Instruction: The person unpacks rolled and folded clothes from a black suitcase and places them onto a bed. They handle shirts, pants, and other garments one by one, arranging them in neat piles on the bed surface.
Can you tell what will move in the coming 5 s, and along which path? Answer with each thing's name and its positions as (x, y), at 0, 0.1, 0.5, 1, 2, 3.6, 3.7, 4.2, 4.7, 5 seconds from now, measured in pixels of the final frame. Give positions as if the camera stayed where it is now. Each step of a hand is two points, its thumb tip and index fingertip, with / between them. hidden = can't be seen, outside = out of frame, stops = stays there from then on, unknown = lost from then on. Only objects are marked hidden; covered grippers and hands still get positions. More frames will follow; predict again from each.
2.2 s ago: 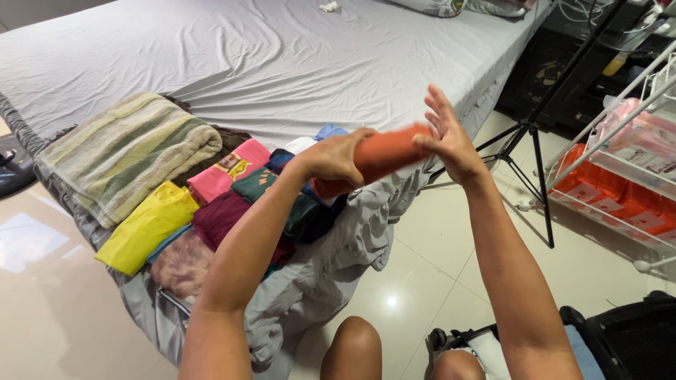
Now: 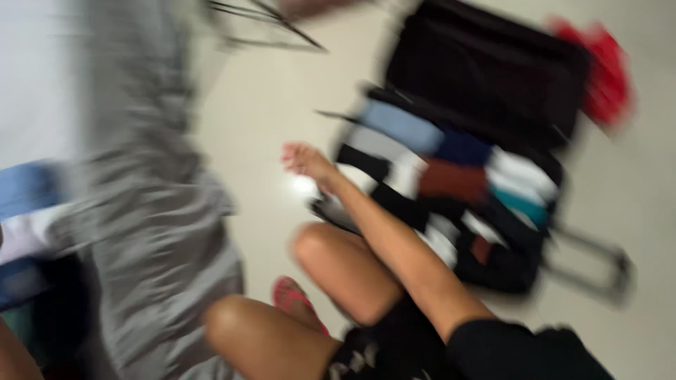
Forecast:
black shirt with colorful print: (512, 230) (512, 230) (507, 201) (512, 227) (265, 262) hidden hidden hidden hidden hidden
thick rolled white shirt: (523, 173) (523, 173) (523, 173) (523, 173) (523, 173) (523, 173) (523, 173) (523, 173) (523, 173) (512, 164)
right hand: (293, 160)/(287, 153) (365, 163)/(360, 156) (497, 207)/(510, 194) (508, 251)/(499, 233) (349, 236)/(333, 221) (437, 213)/(437, 207) (469, 218)/(473, 212) (507, 227)/(512, 208) (509, 184)/(520, 158) (503, 180)/(516, 158)

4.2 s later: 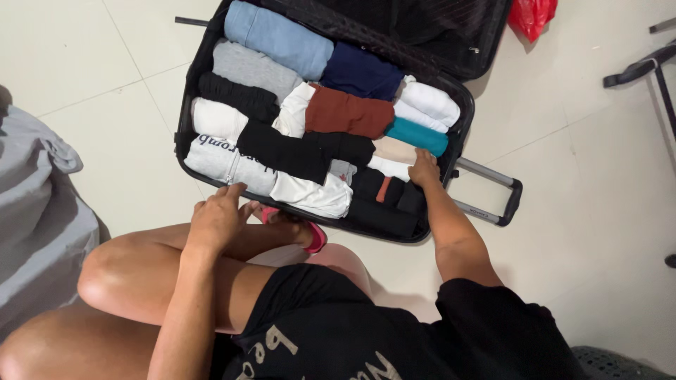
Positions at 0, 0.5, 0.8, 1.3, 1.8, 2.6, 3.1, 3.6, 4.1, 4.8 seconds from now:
thick rolled white shirt: (431, 102) (431, 102) (423, 99) (423, 103) (348, 193) (296, 233) (286, 244) (214, 285) (80, 314) outside
left hand: (253, 204)/(237, 188) (257, 197)/(243, 180) (271, 192)/(258, 172) (275, 190)/(265, 166) (309, 201)/(306, 153) (256, 234)/(217, 213) (245, 258)/(196, 238) (146, 295)/(145, 250) outside/(40, 297) outside
right hand: (409, 167)/(416, 147) (415, 120)/(428, 91) (410, 116)/(425, 91) (415, 116)/(429, 92) (343, 213)/(361, 188) (306, 250)/(320, 249) (284, 276)/(308, 263) (204, 344)/(190, 358) outside outside

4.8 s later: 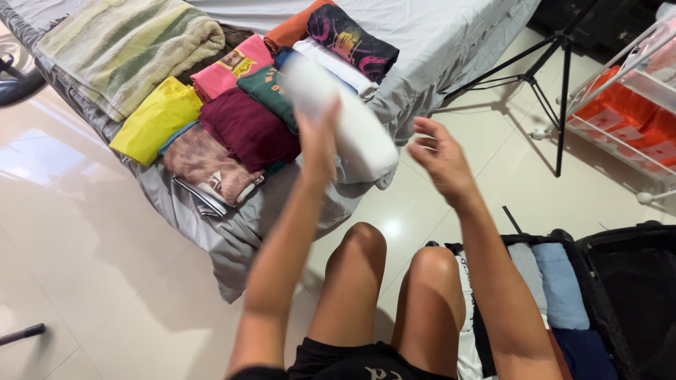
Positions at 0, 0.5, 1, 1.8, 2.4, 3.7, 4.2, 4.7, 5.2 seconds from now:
thick rolled white shirt: (340, 118) (341, 48) hidden hidden hidden hidden hidden hidden (313, 54)
rolled teal garment: outside outside outside outside outside (579, 369) (571, 358) (597, 351) (460, 242)
rolled pale lilac-white garment: outside outside outside outside outside outside outside outside (503, 263)
left hand: (335, 108)/(311, 96) (322, 19)/(275, 30) unknown
right hand: (407, 152)/(417, 124) (504, 247)/(505, 237) outside outside outside outside outside outside (498, 298)/(481, 266)

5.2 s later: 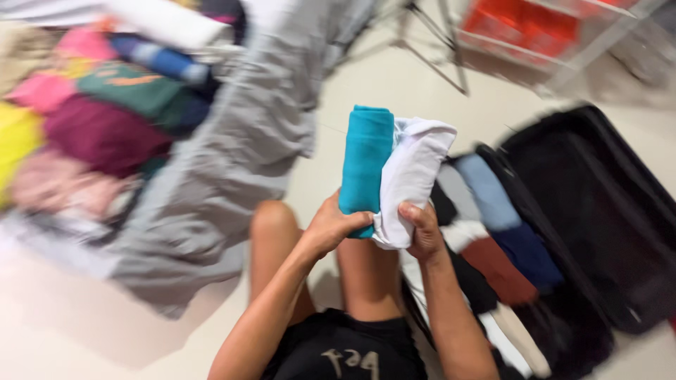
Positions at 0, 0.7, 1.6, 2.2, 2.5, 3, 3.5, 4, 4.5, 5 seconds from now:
rolled teal garment: (367, 169) outside outside stops
rolled pale lilac-white garment: (412, 179) (308, 145) (316, 102) (292, 70) outside (169, 15) (162, 12) (125, 12) stops
rolled beige garment: (522, 338) (522, 338) (522, 338) (522, 338) (522, 338) (522, 338) (522, 338) (522, 338) (522, 338) (495, 322)
left hand: (371, 217)/(368, 194) (91, 29)/outside (142, 1)/outside (191, 83)/(164, 25) outside (116, 11)/(110, 8) outside (213, 11)/outside (393, 187)/(414, 197) (425, 242)/(424, 250)
right hand: (410, 210)/(395, 189) (281, 146)/(258, 140) (261, 77)/(252, 76) (192, 64)/(202, 41) (155, 125)/(151, 89) (153, 128)/(153, 95) (154, 129)/(155, 95) (190, 130)/(190, 88) (443, 244)/(451, 238) (486, 335)/(511, 326)

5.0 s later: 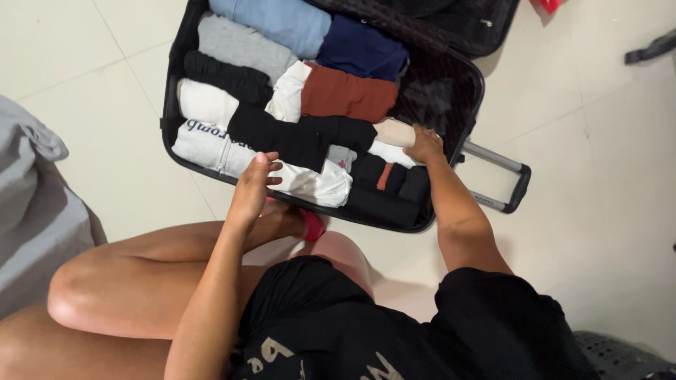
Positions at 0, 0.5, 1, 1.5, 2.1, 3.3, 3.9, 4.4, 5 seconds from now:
rolled beige garment: (399, 133) (403, 136) (321, 172) (210, 190) outside outside outside outside hidden
small rolled white garment: (392, 154) (392, 154) (392, 154) (386, 141) (423, 108) outside outside outside hidden
left hand: (261, 156)/(275, 156) (293, 176)/(286, 166) (341, 180)/(327, 157) (229, 197)/(231, 180) outside outside outside outside outside
right hand: (401, 150)/(414, 122) (408, 158)/(422, 126) (360, 194)/(347, 155) (395, 163)/(405, 124) (414, 128)/(417, 120) outside outside outside (405, 149)/(402, 154)

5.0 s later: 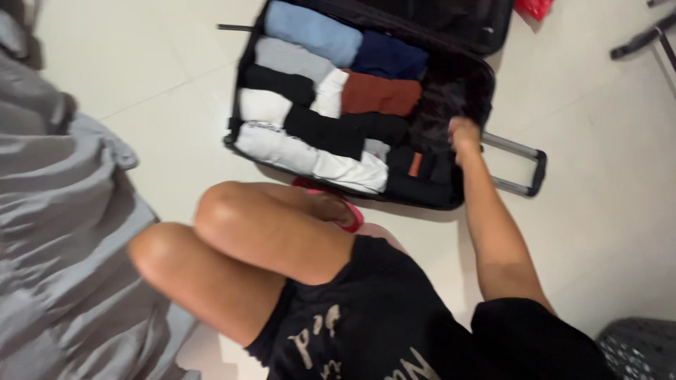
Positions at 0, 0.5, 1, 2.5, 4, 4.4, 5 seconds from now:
navy blue garment: (391, 56) (391, 56) (391, 56) (398, 40) (330, 82) (334, 79) (339, 71)
rust brown garment: (380, 94) (380, 94) (380, 94) (380, 94) (386, 85) (394, 92) (405, 97)
left hand: (84, 183)/(48, 166) (357, 139)/(360, 121) (369, 121)/(360, 111) (371, 113)/(365, 74) (333, 81)/(305, 75) (335, 79)/(306, 70) (340, 75)/(310, 76)
right hand: (450, 116)/(446, 121) (430, 163)/(435, 159) (421, 89)/(441, 82) (406, 53)/(410, 36) (393, 93)/(398, 60) (390, 101)/(403, 71) (399, 112)/(400, 90)

